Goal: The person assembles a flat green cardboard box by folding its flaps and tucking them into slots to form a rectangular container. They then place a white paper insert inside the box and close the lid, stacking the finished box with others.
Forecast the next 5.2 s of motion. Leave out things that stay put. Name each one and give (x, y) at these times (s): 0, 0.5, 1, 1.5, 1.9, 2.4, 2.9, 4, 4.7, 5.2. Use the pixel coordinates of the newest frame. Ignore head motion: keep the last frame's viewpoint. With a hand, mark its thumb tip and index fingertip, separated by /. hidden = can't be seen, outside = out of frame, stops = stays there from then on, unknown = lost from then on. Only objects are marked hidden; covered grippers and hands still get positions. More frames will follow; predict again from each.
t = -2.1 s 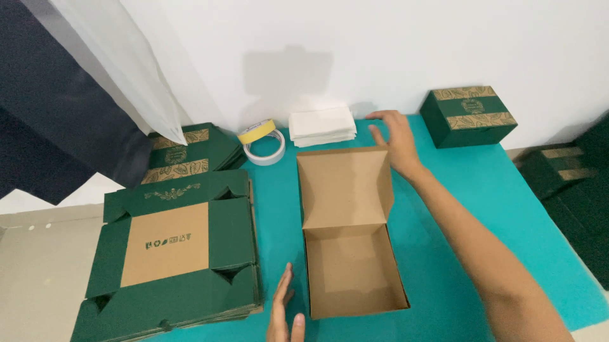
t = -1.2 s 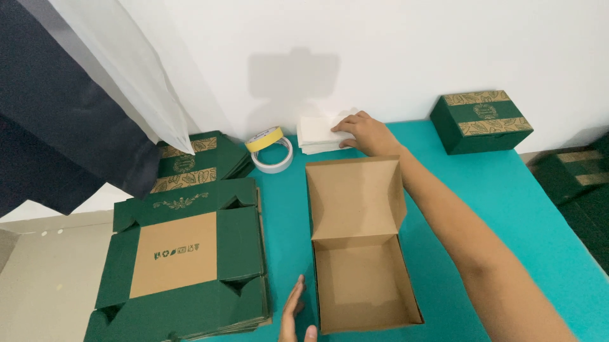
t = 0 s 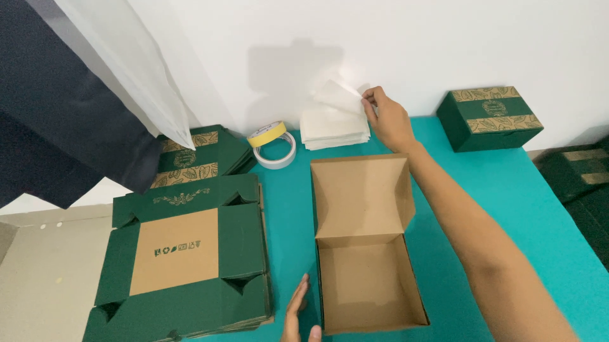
green cardboard box with leaf pattern: (364, 247) (364, 247) (364, 247) (364, 247) (364, 247) (364, 247) (364, 247) (375, 283) (371, 282) (370, 283)
white folded paper insert: (341, 97) (345, 100) (438, 73) (370, 286) (354, 281) (355, 279) (380, 321) (380, 321) hidden hidden
left hand: (320, 320)/(305, 283) (319, 317)/(304, 281) (310, 323)/(302, 284) (321, 325)/(307, 292) (320, 324)/(308, 292) (315, 328)/(307, 294) (288, 196)/(286, 178) (306, 303)/(326, 263) (319, 319)/(324, 280) (314, 319)/(324, 284)
right hand: (365, 103)/(367, 100) (354, 123)/(354, 109) (452, 103)/(473, 85) (394, 295)/(394, 301) (376, 277)/(372, 288) (390, 292)/(374, 290) (422, 182)/(430, 144) (450, 291)/(423, 263) (449, 308)/(422, 288) (447, 314)/(420, 296)

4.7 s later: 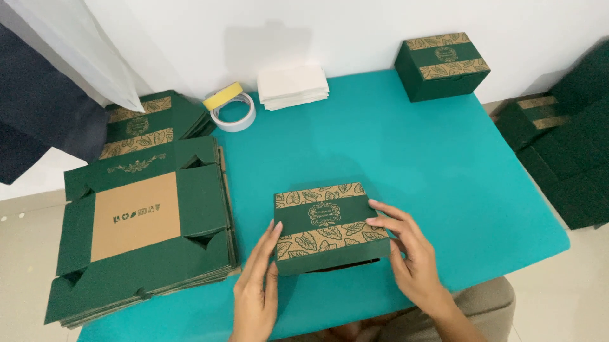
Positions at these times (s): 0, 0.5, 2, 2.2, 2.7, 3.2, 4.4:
left hand: (275, 261)/(279, 226) (274, 264)/(281, 231) (284, 269)/(289, 241) (284, 268)/(288, 239) (286, 267)/(288, 238) (286, 265)/(287, 237) (311, 225)/(301, 187)
right hand: (393, 237)/(369, 223) (394, 245)/(369, 231) (375, 260)/(362, 243) (375, 259)/(362, 242) (377, 257)/(362, 240) (376, 257)/(363, 239) (327, 228)/(334, 185)

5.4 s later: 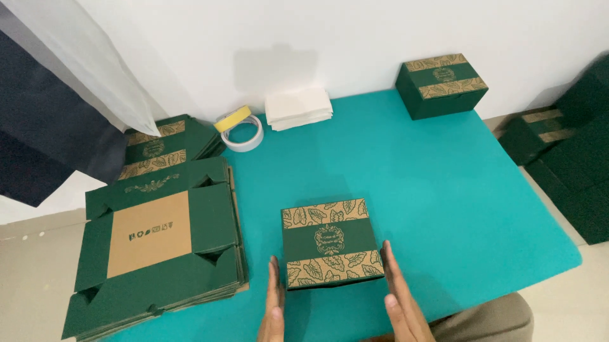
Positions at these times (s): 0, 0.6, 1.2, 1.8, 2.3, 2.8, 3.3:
green cardboard box with leaf pattern: (331, 244) (354, 215) (471, 59) (460, 55) (458, 53) (465, 83) (465, 83)
left hand: (276, 298)/(271, 260) (338, 270)/(310, 229) (438, 111)/(436, 72) (434, 96)/(429, 62) (437, 95)/(430, 62) (420, 129)/(452, 84) (265, 283)/(273, 267)
right hand: (387, 290)/(387, 246) (414, 246)/(415, 226) (540, 59)/(525, 60) (515, 50)/(509, 52) (504, 56)/(505, 53) (532, 82)/(530, 72) (376, 222)/(367, 220)

